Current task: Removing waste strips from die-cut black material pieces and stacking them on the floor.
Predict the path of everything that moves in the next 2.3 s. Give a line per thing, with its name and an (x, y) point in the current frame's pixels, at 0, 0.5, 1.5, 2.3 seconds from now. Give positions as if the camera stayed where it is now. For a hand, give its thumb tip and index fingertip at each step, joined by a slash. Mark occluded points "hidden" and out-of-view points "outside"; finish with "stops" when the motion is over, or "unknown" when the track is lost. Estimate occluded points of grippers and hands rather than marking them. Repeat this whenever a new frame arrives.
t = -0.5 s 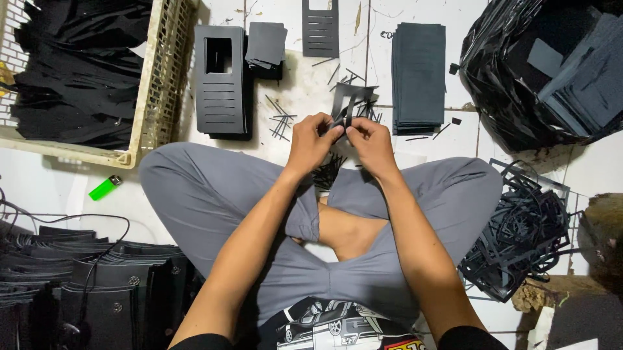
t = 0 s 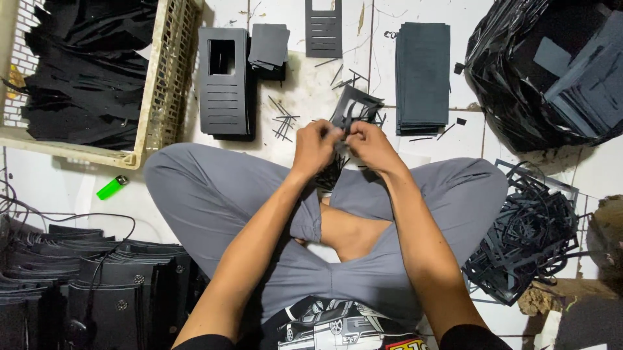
black die-cut slotted card holder piece: (352, 111) (341, 107) (320, 100) (348, 164)
left hand: (340, 132)/(336, 135) (329, 115)/(331, 113) (305, 109)/(310, 113) (341, 120)/(338, 96)
right hand: (349, 140)/(345, 139) (332, 142)/(336, 153) (331, 146)/(342, 127) (344, 134)/(343, 148)

